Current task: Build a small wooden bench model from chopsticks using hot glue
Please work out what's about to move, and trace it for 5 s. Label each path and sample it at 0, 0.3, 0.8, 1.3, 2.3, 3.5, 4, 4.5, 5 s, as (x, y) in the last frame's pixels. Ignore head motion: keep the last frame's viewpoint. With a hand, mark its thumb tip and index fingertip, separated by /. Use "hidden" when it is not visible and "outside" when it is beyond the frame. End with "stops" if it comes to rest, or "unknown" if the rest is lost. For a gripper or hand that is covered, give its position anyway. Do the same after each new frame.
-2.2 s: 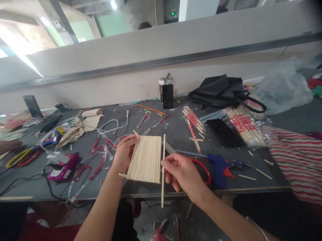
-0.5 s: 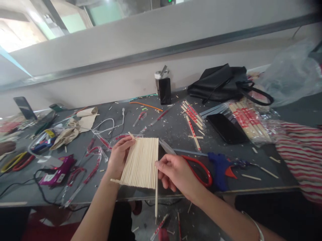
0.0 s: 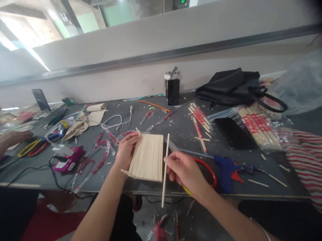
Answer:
wooden chopstick bench model: (147, 157) (148, 158) (148, 159) (148, 158) (158, 148) (156, 153) (157, 153) (155, 154) (149, 153)
long wooden chopstick: (166, 170) (156, 183) (152, 182) (152, 182) (160, 181) (154, 172) (164, 189) hidden hidden
yellow-handled scissors: (187, 190) (187, 190) (187, 190) (187, 190) (187, 190) (187, 190) (187, 190) (181, 182) (178, 189)
left hand: (143, 137)/(140, 134) (142, 138)/(139, 135) (141, 138)/(138, 136) (141, 138)/(138, 136) (138, 144)/(137, 139) (133, 152)/(133, 148) (133, 151)/(134, 145) (131, 153)/(131, 150) (129, 152)/(128, 149)
right hand: (164, 158)/(168, 166) (170, 186)/(172, 193) (162, 187)/(162, 194) (160, 185)/(164, 193) (174, 198)/(169, 195) (162, 179)/(167, 179) (179, 196)/(181, 189) (180, 169)/(180, 161) (165, 170)/(166, 172)

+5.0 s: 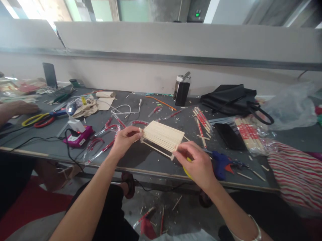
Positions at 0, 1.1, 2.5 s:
wooden chopstick bench model: (163, 137) (168, 143) (172, 156)
yellow-handled scissors: (187, 167) (188, 163) (197, 153)
left hand: (144, 135)/(143, 132) (146, 144)/(143, 144) (177, 137)/(176, 142)
right hand: (177, 152)/(177, 154) (161, 131)/(152, 126) (200, 149)/(197, 146)

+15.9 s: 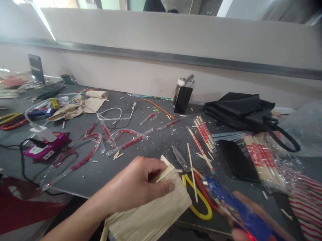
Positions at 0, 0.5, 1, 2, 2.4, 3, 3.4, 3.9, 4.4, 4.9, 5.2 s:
wooden chopstick bench model: (152, 210) (138, 201) (139, 206) (149, 217) (150, 218) (150, 219) (150, 219) (149, 218) (150, 218) (149, 218) (152, 221)
blue hot glue gun: hidden (209, 182) (207, 179) (201, 168) stops
short wooden stick piece: (179, 171) (179, 171) (181, 173) (187, 181) (188, 182) (187, 182) (185, 183) (186, 182) (185, 182) (186, 183) (189, 186)
left hand: (172, 186)/(169, 189) (159, 169)/(150, 177) (159, 174)/(143, 179) (169, 188)/(158, 196) (169, 188)/(162, 197) (168, 190)/(161, 198) (168, 189)/(159, 198) (167, 190)/(158, 199) (167, 189)/(158, 197) (168, 190)/(158, 199) (169, 193)/(155, 201)

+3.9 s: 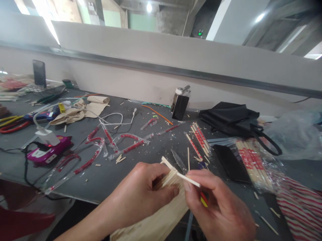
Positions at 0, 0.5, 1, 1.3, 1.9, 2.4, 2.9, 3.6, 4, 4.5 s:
wooden chopstick bench model: (157, 214) (157, 214) (157, 214) (160, 215) (168, 210) (168, 211) (167, 211) (159, 223) (162, 225) (164, 224)
short wooden stick piece: (189, 179) (188, 180) (189, 181) (192, 183) (197, 192) (196, 193) (196, 191) (196, 186) stops
left hand: (172, 188)/(164, 196) (171, 187)/(164, 195) (172, 188)/(164, 196) (173, 191)/(162, 198) (178, 196)/(173, 207) (179, 196)/(171, 206) (178, 194)/(166, 204) (185, 197)/(176, 195) (191, 199)/(180, 194) (191, 203)/(181, 199)
right hand: (190, 183)/(188, 184) (189, 184)/(187, 184) (189, 183)/(187, 184) (192, 187)/(190, 187) (195, 197)/(193, 191) (192, 200)/(191, 191) (192, 195)/(192, 192) (197, 197)/(200, 194) (196, 190)/(197, 186) (196, 186)/(193, 188)

